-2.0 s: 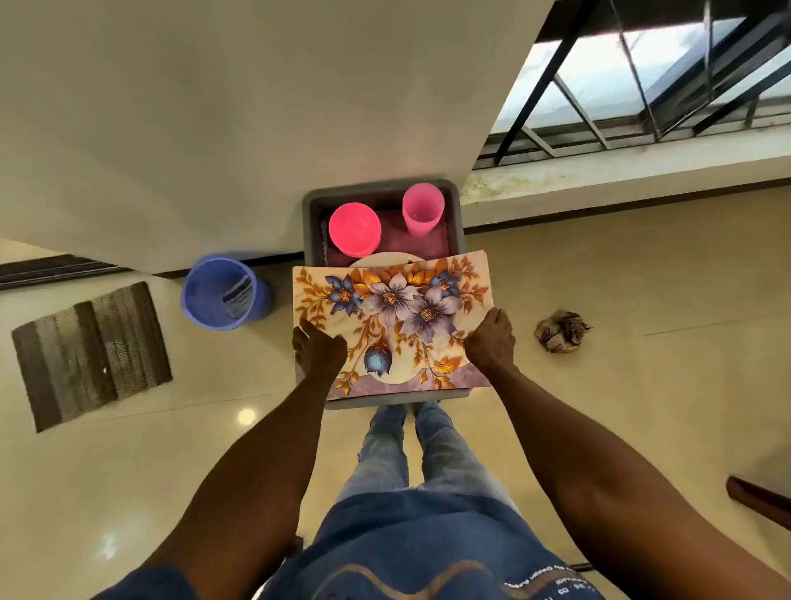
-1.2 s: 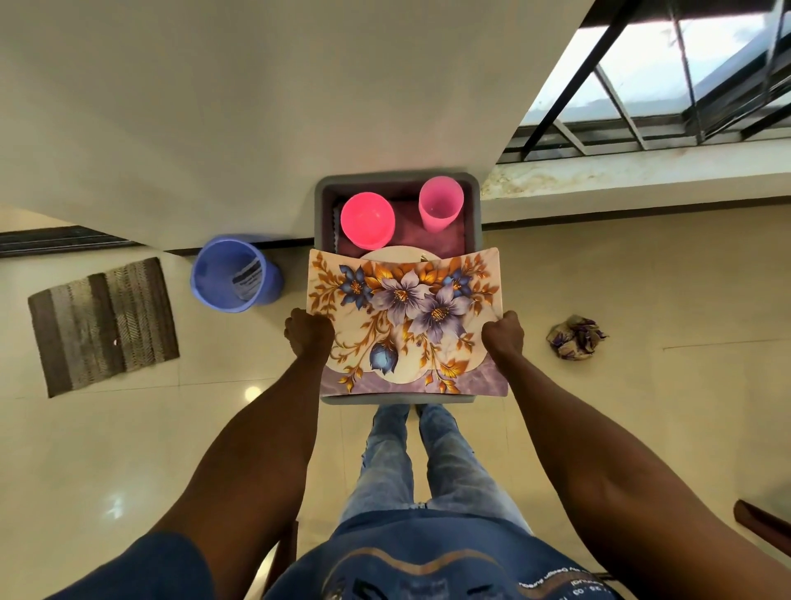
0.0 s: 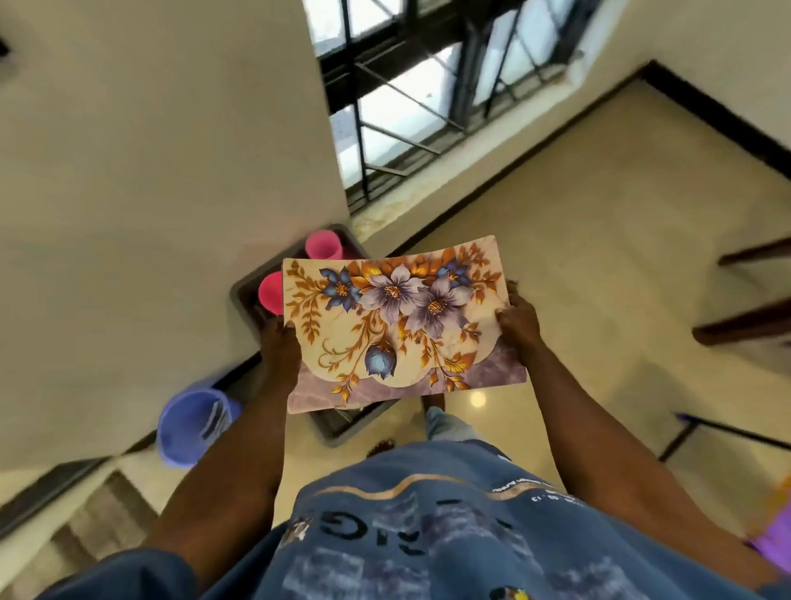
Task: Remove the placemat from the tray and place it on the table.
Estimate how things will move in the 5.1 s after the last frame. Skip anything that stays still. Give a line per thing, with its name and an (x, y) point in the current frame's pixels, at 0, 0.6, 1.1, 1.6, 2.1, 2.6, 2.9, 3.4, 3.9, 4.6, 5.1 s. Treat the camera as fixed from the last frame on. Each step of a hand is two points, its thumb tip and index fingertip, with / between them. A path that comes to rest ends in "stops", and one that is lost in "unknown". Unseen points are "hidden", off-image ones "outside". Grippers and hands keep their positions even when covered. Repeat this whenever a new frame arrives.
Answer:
floral placemat: (398, 325) (547, 440) outside outside outside outside outside outside stops
left hand: (293, 326)/(298, 322) (459, 345)/(465, 343) (690, 477)/(701, 471) outside outside outside outside outside outside outside outside
right hand: (494, 312)/(493, 302) (667, 557)/(677, 536) outside outside outside outside outside outside outside outside outside

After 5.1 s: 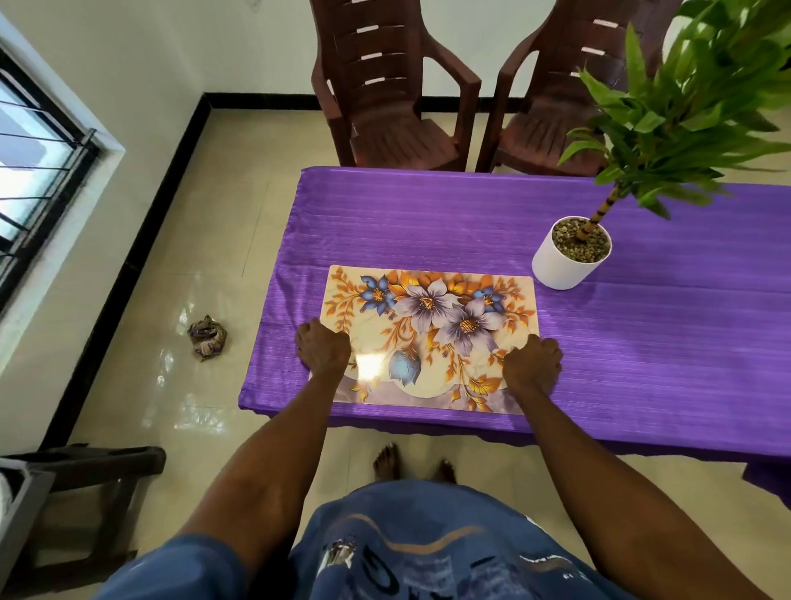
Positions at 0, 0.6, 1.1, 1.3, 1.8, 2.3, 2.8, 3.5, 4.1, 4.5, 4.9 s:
floral placemat: (430, 338) (431, 334) (432, 337) (437, 336) (426, 332) (435, 342) (427, 332) (546, 369) (686, 379) (681, 358) (684, 356)
left hand: (342, 329)/(321, 326) (344, 330)/(320, 316) (319, 318)/(318, 322) (320, 316)/(322, 325) (310, 313)/(307, 318) (335, 304)/(325, 304) (336, 295)/(326, 297) (452, 326)/(441, 317) (615, 341)/(601, 332) (616, 325)/(594, 319) (627, 346)/(608, 329)
right hand: (516, 350)/(533, 345) (512, 350)/(532, 343) (515, 346)/(546, 345) (519, 342)/(540, 342) (524, 337)/(532, 334) (544, 352)/(538, 347) (542, 337)/(540, 326) (693, 406)/(685, 394) outside outside outside

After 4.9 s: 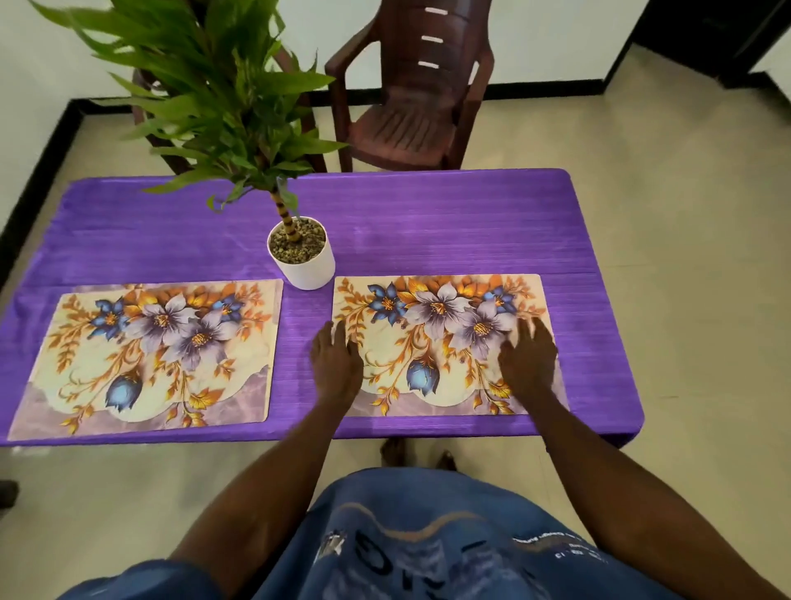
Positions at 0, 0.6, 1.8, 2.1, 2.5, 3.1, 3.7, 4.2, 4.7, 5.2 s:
floral placemat: (154, 355) (154, 355) (154, 355) (154, 355) (154, 355) (154, 355) (154, 355) (159, 351) (142, 351) (118, 347)
left hand: (350, 341)/(339, 325) (362, 366)/(346, 346) (365, 364)/(348, 344) (350, 364)/(328, 346) (259, 391)/(247, 382) (63, 398)/(55, 390) (58, 342)/(51, 330) (41, 349)/(41, 353) (32, 348)/(43, 337) (13, 359)/(27, 345)
right hand: (506, 344)/(524, 327) (475, 356)/(484, 341) (474, 354)/(486, 329) (456, 354)/(471, 328) (357, 366)/(359, 344) (173, 378)/(177, 350) (124, 367)/(126, 317) (122, 371)/(126, 325) (123, 371)/(151, 328) (202, 349)/(237, 332)

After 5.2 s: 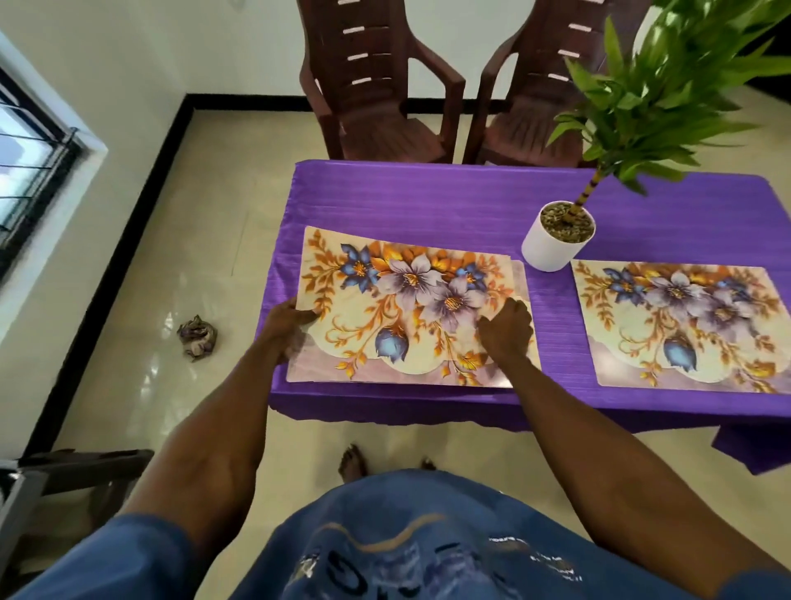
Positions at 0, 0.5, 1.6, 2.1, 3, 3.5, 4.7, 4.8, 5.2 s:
floral placemat: (405, 312) (376, 320) (414, 356) (406, 370) (404, 360) (242, 338) (162, 165) (184, 148) (271, 128)
floral placemat: hidden hidden (425, 334) (413, 351) (407, 350) hidden hidden hidden hidden
left hand: (325, 316)/(321, 306) (294, 336)/(288, 327) (333, 324)/(322, 329) (320, 328)/(318, 331) (323, 360)/(323, 347) (142, 365)/(148, 357) (90, 143)/(92, 148) (114, 115)/(119, 124) (218, 69)/(227, 73)
right hand: (483, 319)/(511, 305) (510, 314)/(504, 317) (498, 351)/(513, 348) (488, 352)/(505, 337) (483, 335)/(509, 329) (329, 290)/(335, 292) (224, 164)/(230, 165) (238, 149)/(245, 148) (286, 130)/(297, 137)

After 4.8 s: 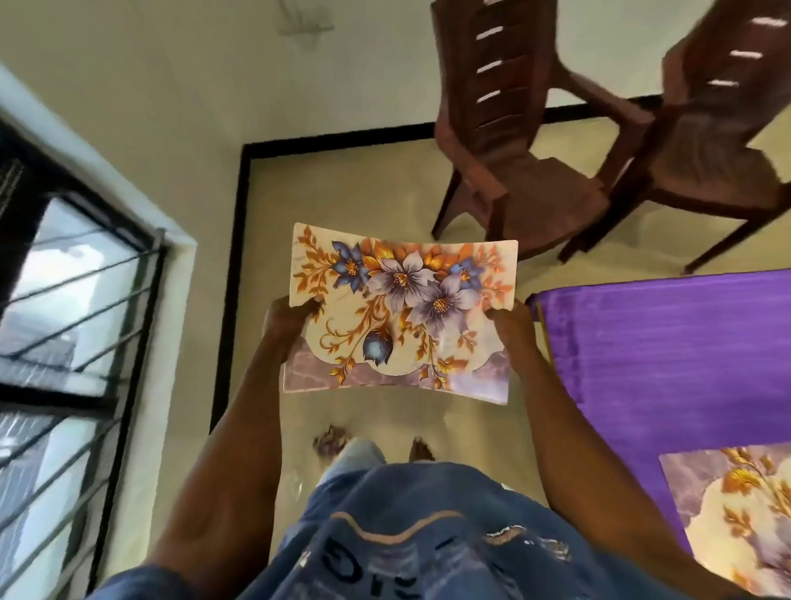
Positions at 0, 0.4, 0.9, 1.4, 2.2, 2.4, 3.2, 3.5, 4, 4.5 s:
floral placemat: (400, 314) (473, 238) (552, 236) (655, 263) (741, 329) (740, 325) (745, 327) (741, 330) (729, 340) (730, 344)
left hand: (321, 297)/(317, 301) (417, 191)/(419, 189) (528, 168)/(530, 170) (677, 173)/(680, 177) outside outside outside outside outside outside
right hand: (486, 311)/(487, 303) (550, 275)/(556, 279) (606, 305)/(615, 313) (676, 345)/(679, 358) (675, 371)/(685, 381) (662, 353)/(660, 368) (650, 352)/(638, 363) (640, 347)/(634, 358) (631, 356)/(626, 368) (631, 360)/(621, 379)

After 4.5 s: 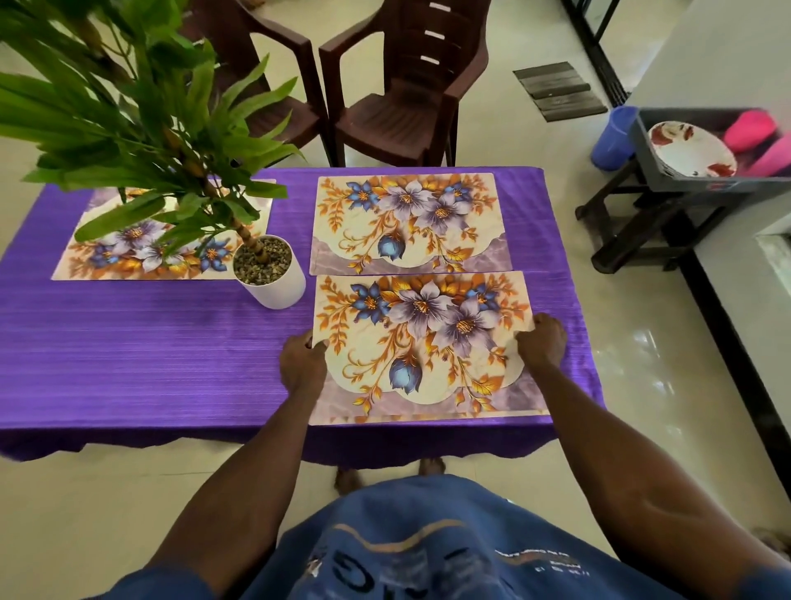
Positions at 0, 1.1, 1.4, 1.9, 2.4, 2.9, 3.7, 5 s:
floral placemat: (424, 345) (425, 346) (434, 345) (436, 338) (406, 364) (241, 401) (93, 356) (106, 351)
left hand: (324, 338)/(318, 336) (329, 341)/(314, 336) (333, 339)/(312, 334) (333, 331)/(318, 333) (284, 347)/(280, 355) (97, 396)/(113, 401) outside (17, 351)/(6, 340)
right hand: (524, 336)/(534, 322) (521, 338)/(535, 334) (528, 340)/(544, 335) (536, 334)/(539, 318) (502, 359)/(497, 342) (346, 383)/(337, 368) (194, 318)/(198, 330) (185, 346)/(206, 327)

